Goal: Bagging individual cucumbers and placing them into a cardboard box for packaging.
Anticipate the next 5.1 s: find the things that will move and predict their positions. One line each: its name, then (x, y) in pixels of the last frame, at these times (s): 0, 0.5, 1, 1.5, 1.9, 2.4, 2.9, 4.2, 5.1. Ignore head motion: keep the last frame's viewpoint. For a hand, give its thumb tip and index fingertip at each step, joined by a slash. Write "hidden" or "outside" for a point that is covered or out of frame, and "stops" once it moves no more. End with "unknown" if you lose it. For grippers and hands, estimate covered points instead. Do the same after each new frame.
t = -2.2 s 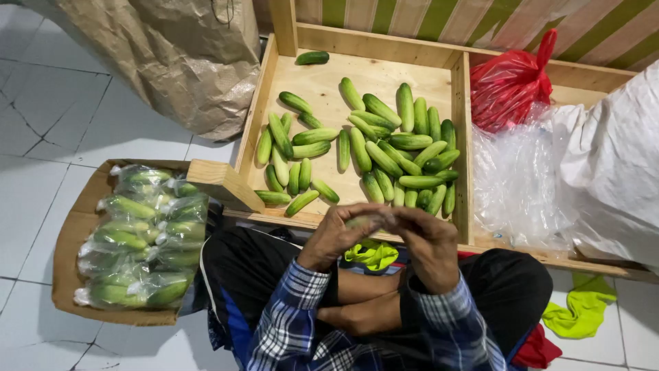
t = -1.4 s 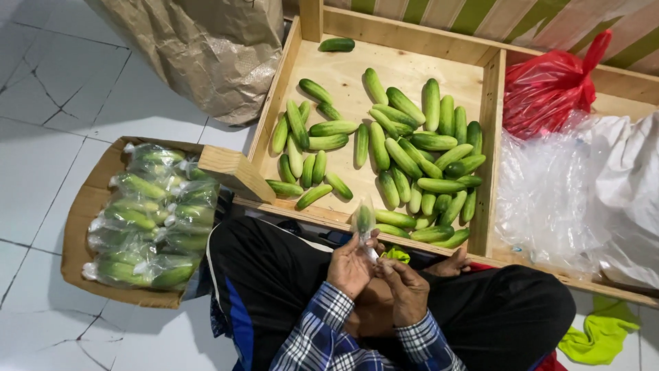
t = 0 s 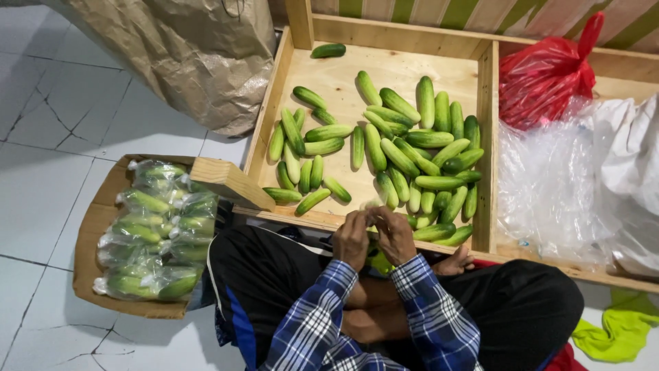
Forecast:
cucumber in knotted clear bag: (371, 213) (349, 223) (343, 204) (361, 209) (345, 223) (344, 227) (347, 216) stops
left hand: (361, 221)/(366, 214) (345, 221)/(345, 219) (350, 204)/(348, 203) (343, 225)/(347, 219) (336, 220)/(337, 219) (339, 223)/(337, 220) (333, 226)/(339, 215) (333, 221)/(329, 221) (340, 220)/(332, 218)
right hand: (373, 218)/(367, 216) (358, 225)/(352, 220) (360, 232)/(351, 230) (352, 223)/(349, 218) (339, 216)/(344, 209) (341, 230)/(339, 219) (341, 224)/(339, 217) (342, 219)/(342, 217) (340, 217)/(342, 216)

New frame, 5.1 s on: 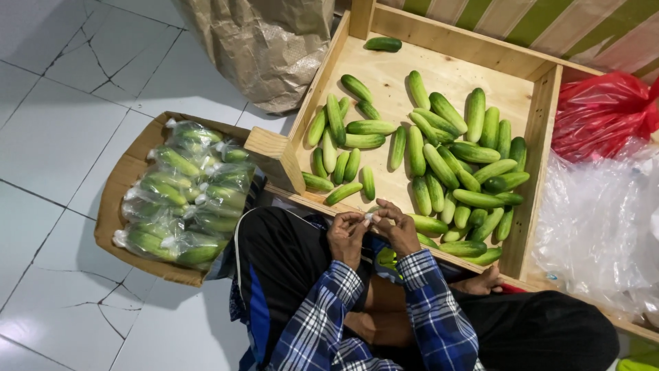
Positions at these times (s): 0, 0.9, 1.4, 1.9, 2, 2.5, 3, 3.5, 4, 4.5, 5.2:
cucumber in knotted clear bag: (373, 218) (372, 219) (369, 220) (369, 219) (370, 217) (367, 224) (330, 224) (186, 226) (203, 226) (199, 228) (168, 220)
left hand: (368, 219)/(360, 216) (372, 222)/(368, 216) (367, 219)/(364, 215) (373, 221)/(364, 215) (373, 221)/(366, 215) (365, 221)/(365, 217) (316, 222)/(315, 220) (156, 219)/(155, 219) (182, 216)/(177, 215) (183, 218)/(176, 218) (320, 200)/(324, 186)
right hand: (371, 216)/(373, 215) (370, 221)/(368, 219) (367, 218)/(366, 216) (366, 220)/(366, 221) (366, 220)/(365, 221) (373, 215)/(376, 205) (354, 226)/(351, 201) (218, 229)/(219, 210) (224, 243)/(218, 234) (208, 251)/(208, 235) (337, 207)/(341, 196)

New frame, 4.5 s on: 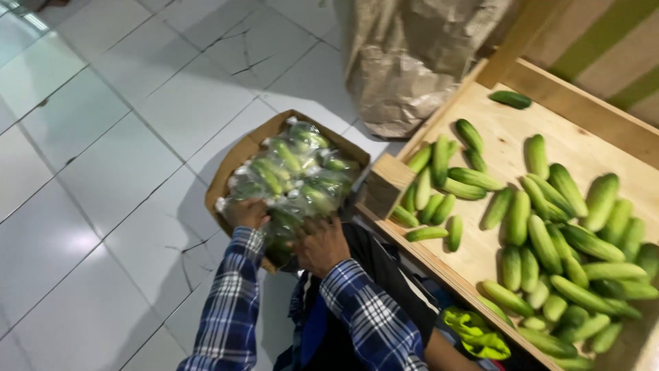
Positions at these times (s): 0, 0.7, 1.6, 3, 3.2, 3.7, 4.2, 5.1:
cucumber in knotted clear bag: (285, 221) (276, 209) stops
dark-tipped green cucumber: (404, 216) (404, 216) (416, 219) (492, 280) (488, 277) (483, 280) (489, 303) (536, 345)
neon yellow wiping cloth: (475, 333) (475, 333) (475, 333) (475, 333) (475, 333) (468, 324) outside outside
left hand: (270, 204)/(263, 202) (409, 237)/(417, 225) (406, 247)/(413, 226) (506, 284)/(502, 256) (499, 275)/(491, 246) (483, 264)/(492, 266) (495, 286)/(509, 274) (547, 326)/(560, 316)
right hand: (292, 245)/(295, 230) (418, 248)/(426, 238) (421, 233)/(428, 232) (487, 306)/(508, 298) (487, 318)/(507, 317) (461, 330)/(468, 320) outside/(538, 366) outside

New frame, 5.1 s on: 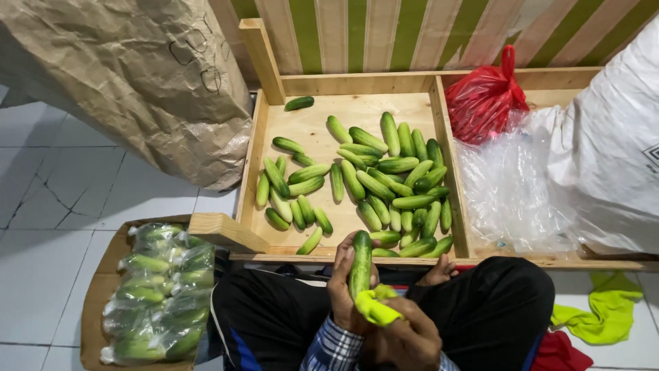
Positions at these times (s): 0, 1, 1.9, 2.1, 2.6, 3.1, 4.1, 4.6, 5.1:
dark-tipped green cucumber: (360, 266) (367, 271) (370, 264) (372, 276) (376, 277) (377, 278) (380, 280) (356, 270) (355, 270)
neon yellow wiping cloth: (377, 304) (378, 303) (382, 287) (391, 255) (393, 251) (396, 255) (390, 276) (382, 260) (384, 260)
left hand: (351, 250)/(360, 237) (356, 258)/(368, 242) (359, 253)/(369, 236) (361, 254)/(372, 238) (367, 259)/(374, 243) (368, 261)/(377, 246) (370, 264)/(381, 250) (343, 260)/(359, 242) (341, 257)/(358, 242)
right hand: (377, 329)/(380, 318) (369, 328)/(365, 316) (380, 312)/(372, 302) (401, 267)/(400, 261) (398, 260)/(400, 258) (404, 264)/(405, 264) (403, 287)/(399, 281) (385, 270)/(385, 265) (391, 262)/(403, 265)

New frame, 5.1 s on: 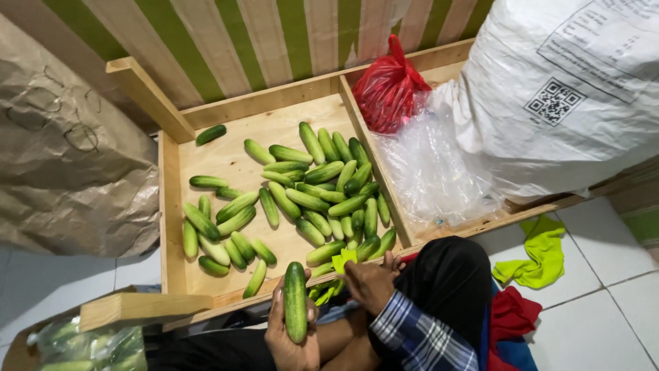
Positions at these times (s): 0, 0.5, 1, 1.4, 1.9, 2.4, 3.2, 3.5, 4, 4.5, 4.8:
dark-tipped green cucumber: (295, 302) (297, 306) (300, 303) (305, 292) (294, 273) (294, 272) (327, 256) (308, 260) (331, 248) (317, 251) (294, 261)
small clear plastic bag: hidden (433, 157) (441, 139) (404, 153) (304, 235) (295, 224) (267, 250) (281, 272) (282, 262) (293, 273) (286, 260)
left hand: (277, 294)/(293, 271) (277, 297)/(295, 275) (281, 295)/(296, 273) (288, 285)/(291, 263) (265, 251)/(291, 238) (269, 257)/(278, 241) (258, 260)/(254, 254) (279, 260)/(279, 262) (286, 276)/(277, 258) (276, 261)/(274, 260) (280, 254)/(284, 252)
right hand: (340, 274)/(352, 274) (428, 162)/(445, 158) (448, 155)/(446, 151) (405, 162)/(406, 157) (313, 235)/(306, 235) (312, 244)/(315, 234) (312, 260)/(316, 245) (279, 278)/(290, 251) (307, 252)/(312, 238) (320, 251)/(314, 231) (289, 273)/(285, 252)

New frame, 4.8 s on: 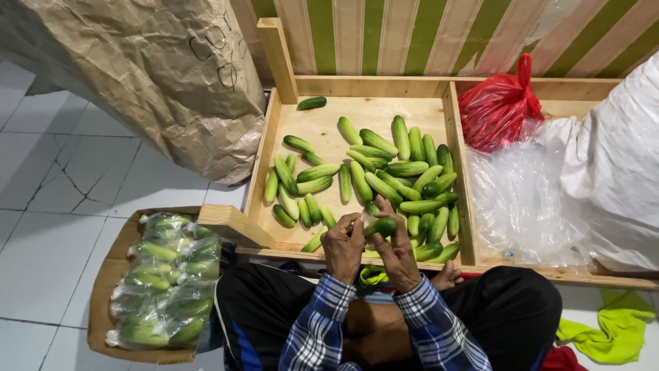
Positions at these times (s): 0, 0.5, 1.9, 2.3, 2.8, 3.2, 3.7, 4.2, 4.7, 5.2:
dark-tipped green cucumber: (379, 226) (357, 229) (370, 224) (367, 233) (356, 235) (361, 225) (369, 228) (371, 232) (366, 231) (361, 236)
small clear plastic bag: (368, 225) (368, 225) (377, 206) (375, 215) (368, 221) (363, 221) (369, 222) (367, 226) (369, 225) (363, 230)
left hand: (360, 219)/(363, 218) (365, 215)/(369, 217) (377, 219)/(371, 203) (372, 219)/(369, 218) (362, 219)/(361, 210) (351, 213)/(353, 208) (349, 213)/(353, 213) (355, 212)/(354, 211) (371, 218)/(372, 212) (368, 216)/(366, 211)
right hand: (372, 234)/(374, 216) (378, 241)/(388, 232) (384, 207)/(380, 209) (391, 214)/(397, 215) (377, 218)/(376, 196) (381, 215)/(380, 209) (386, 216)/(386, 211) (382, 219)/(384, 213) (376, 215)/(378, 211) (370, 223)/(372, 210)

